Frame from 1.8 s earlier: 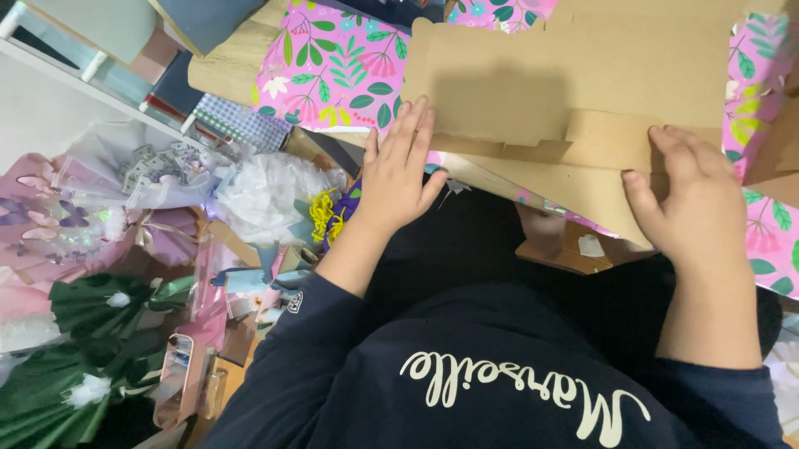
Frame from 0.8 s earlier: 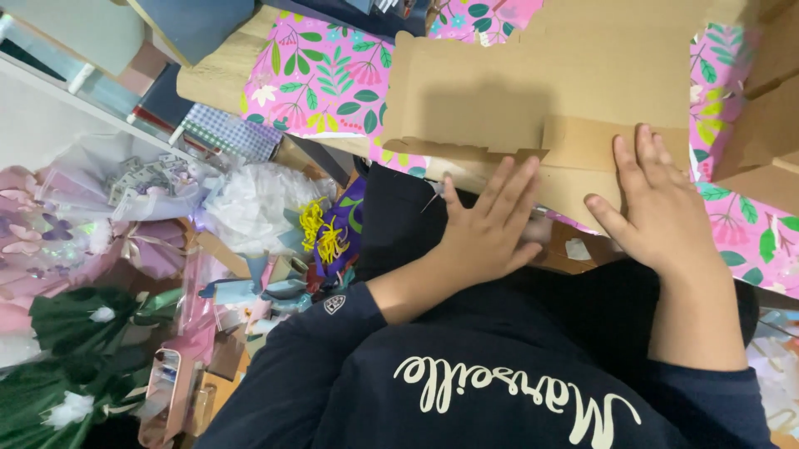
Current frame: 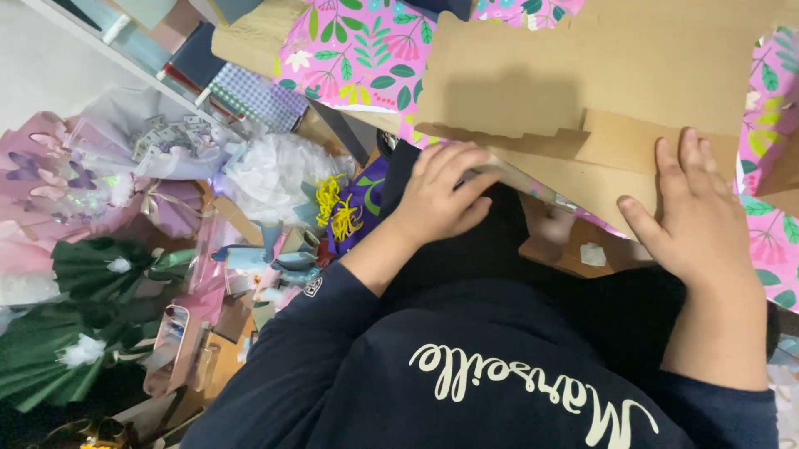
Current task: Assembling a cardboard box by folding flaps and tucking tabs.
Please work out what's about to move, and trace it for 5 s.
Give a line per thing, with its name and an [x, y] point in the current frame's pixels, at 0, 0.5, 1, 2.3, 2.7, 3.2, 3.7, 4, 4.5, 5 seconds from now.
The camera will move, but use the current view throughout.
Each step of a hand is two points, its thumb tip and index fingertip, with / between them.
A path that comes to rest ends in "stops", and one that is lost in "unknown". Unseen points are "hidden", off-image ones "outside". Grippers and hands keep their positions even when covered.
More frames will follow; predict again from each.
brown cardboard box blank: [593, 81] [596, 83] [583, 93] [639, 148] [589, 154] [577, 127] [590, 122] [598, 101] [606, 101] [608, 95]
left hand: [485, 189]/[493, 174] [445, 154]/[428, 107] [436, 151]/[412, 107] [533, 311]/[555, 281] [445, 148]/[491, 152] [534, 248]/[558, 225] [588, 211]/[601, 207] [642, 219]/[634, 192] [617, 198]/[630, 195] [636, 192]/[640, 191]
right hand: [625, 199]/[664, 141] [628, 200]/[668, 142] [630, 202]/[669, 147] [608, 285]/[596, 288] [645, 304]/[601, 319] [677, 254]/[709, 197] [681, 233]/[677, 239] [717, 218]/[707, 211] [730, 191]/[728, 200] [692, 221]/[723, 193]

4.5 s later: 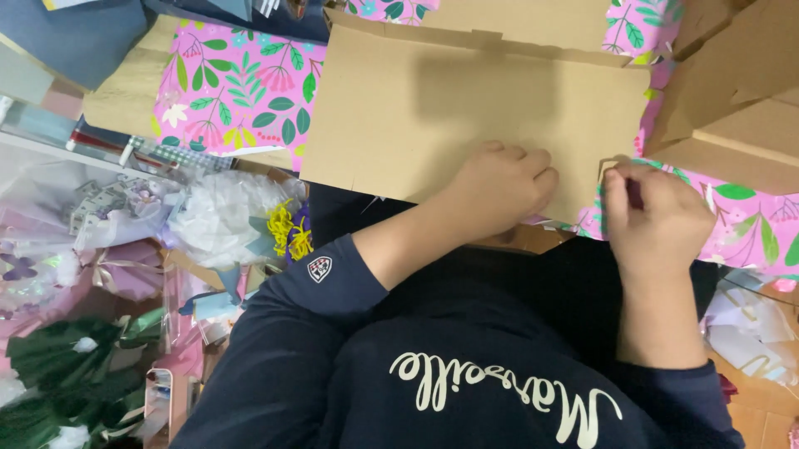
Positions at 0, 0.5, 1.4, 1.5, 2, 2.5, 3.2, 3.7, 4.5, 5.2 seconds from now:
brown cardboard box blank: [487, 100] [485, 95] [478, 93] [476, 92] [479, 101] [475, 98] [491, 83] [464, 93] [456, 94] [443, 94]
left hand: [522, 192]/[531, 189] [534, 185]/[538, 183] [542, 143]/[546, 144] [541, 156]/[543, 149] [421, 219]/[428, 157] [437, 139]/[417, 137] [441, 107]/[434, 65] [384, 140]/[364, 78] [353, 180]/[332, 151] [322, 172]/[306, 175]
right hand: [620, 167]/[621, 175] [592, 203]/[612, 171] [592, 171]/[603, 172] [597, 172]/[602, 172] [481, 198]/[487, 179] [500, 146]/[487, 142] [486, 136]/[490, 105] [418, 181]/[397, 146] [418, 184]/[440, 173] [410, 188]/[429, 156]

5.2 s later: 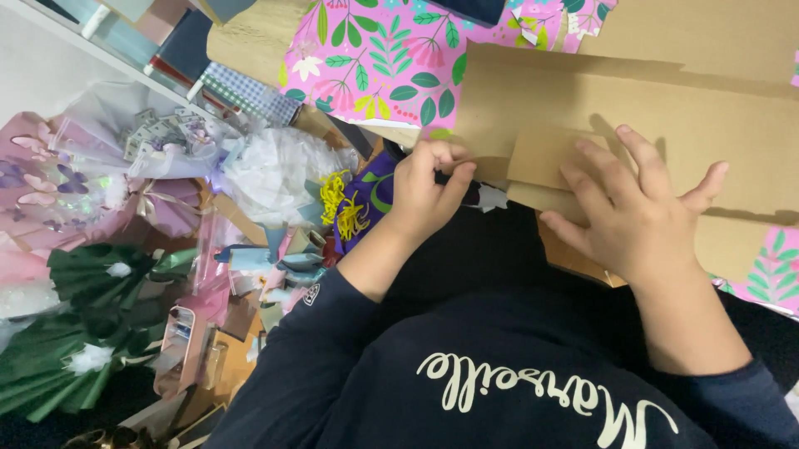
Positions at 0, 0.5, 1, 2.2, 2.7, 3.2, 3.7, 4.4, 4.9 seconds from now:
brown cardboard box blank: [637, 112] [632, 102] [629, 96] [636, 88] [659, 114] [697, 115] [689, 112] stops
left hand: [470, 165]/[448, 164] [480, 126]/[466, 107] [491, 153]/[499, 145] [457, 135]/[452, 139] [517, 144]/[505, 156] [569, 165]/[574, 172] [576, 168]/[572, 168] [553, 181]/[573, 180] [551, 181]/[579, 180]
right hand: [541, 199]/[578, 171] [513, 199]/[514, 152] [513, 195]/[510, 166] [562, 133]/[555, 141] [597, 191]/[579, 217] [603, 191]/[586, 203] [592, 185]/[588, 198] [582, 173]/[585, 201] [586, 175]/[585, 199]

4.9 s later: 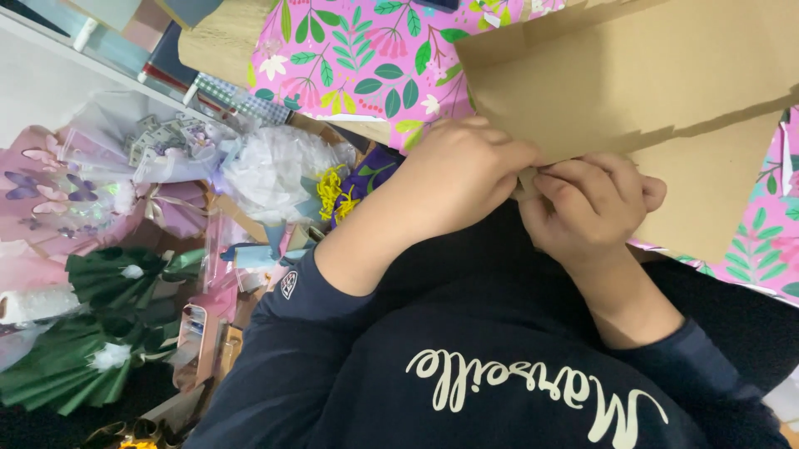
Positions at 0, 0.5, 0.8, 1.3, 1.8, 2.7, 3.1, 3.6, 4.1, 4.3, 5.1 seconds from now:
brown cardboard box blank: [630, 87] [647, 76] [644, 77] [640, 83] [649, 87] [648, 93] [648, 91] [649, 85] [651, 87] [658, 86] [661, 96]
left hand: [506, 169]/[534, 166] [515, 168]/[534, 160] [513, 166]/[526, 157] [511, 167]/[511, 170] [522, 172]/[516, 181] [530, 181]/[542, 177] [525, 188]/[544, 181] [523, 181]/[538, 182] [541, 228]/[533, 177] [540, 210]/[540, 176] [514, 148]/[502, 162]
right hand: [542, 160]/[541, 185] [557, 161]/[547, 180] [553, 172]/[535, 170] [549, 186]/[538, 180] [552, 182]/[548, 185] [560, 190]/[556, 199] [552, 193]/[556, 198] [553, 181]/[552, 190] [560, 186]/[559, 177] [558, 200]/[560, 166] [552, 200]/[555, 191]

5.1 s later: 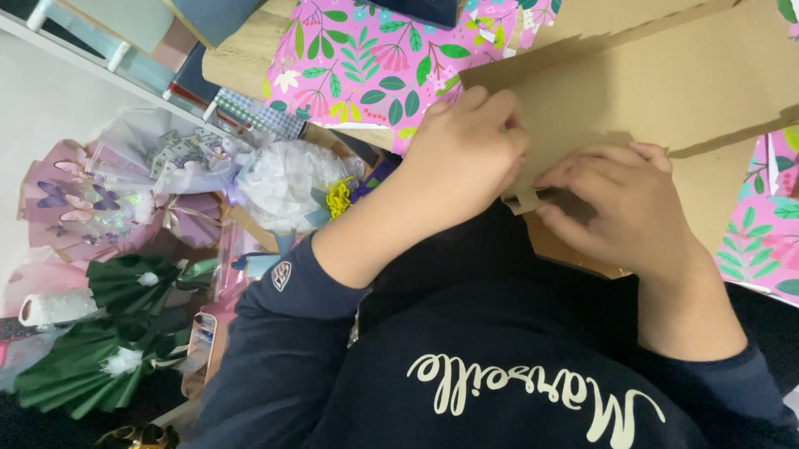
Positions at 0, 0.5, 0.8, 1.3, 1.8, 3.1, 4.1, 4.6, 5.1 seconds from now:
brown cardboard box blank: [637, 100] [643, 103] [642, 105] [643, 101] [644, 104] [625, 105] [616, 150] [590, 132] [548, 141]
left hand: [505, 150]/[493, 163] [514, 184]/[499, 179] [518, 189]/[506, 183] [517, 187]/[505, 180] [517, 176]/[511, 181] [474, 67]/[473, 55] [490, 84]/[484, 81] [430, 72]/[432, 94] [433, 107]/[453, 101]
right hand: [542, 199]/[545, 191] [545, 186]/[540, 201] [545, 191]/[543, 201] [526, 208]/[534, 198] [522, 196]/[519, 192] [533, 185]/[528, 179] [540, 70]/[519, 53] [512, 25]/[526, 28] outside

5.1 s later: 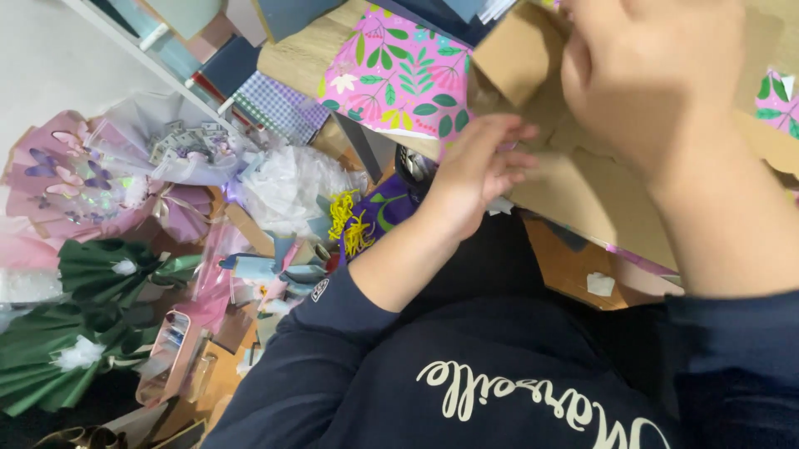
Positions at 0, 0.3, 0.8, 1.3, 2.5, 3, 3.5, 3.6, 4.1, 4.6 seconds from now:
brown cardboard box blank: [618, 162] [638, 92] [661, 96] [653, 177] [657, 118] [667, 108] [667, 122] [663, 127] [661, 136] [677, 23]
left hand: [505, 123]/[517, 122] [480, 141]/[501, 124] [527, 150]/[526, 173] [575, 128]/[561, 140] [605, 85]/[613, 103] [596, 91]/[611, 95] [608, 79]/[613, 75] [608, 77]/[617, 78] [610, 70]/[607, 59] [597, 96]/[602, 78]
right hand: [597, 16]/[576, 4] [579, 105]/[557, 90] [555, 133]/[555, 128] [615, 91]/[598, 94] [650, 38]/[632, 52] [651, 29]/[631, 34] [636, 42]/[640, 54] [636, 42]/[641, 60] [631, 41]/[640, 65] [659, 50]/[626, 54]

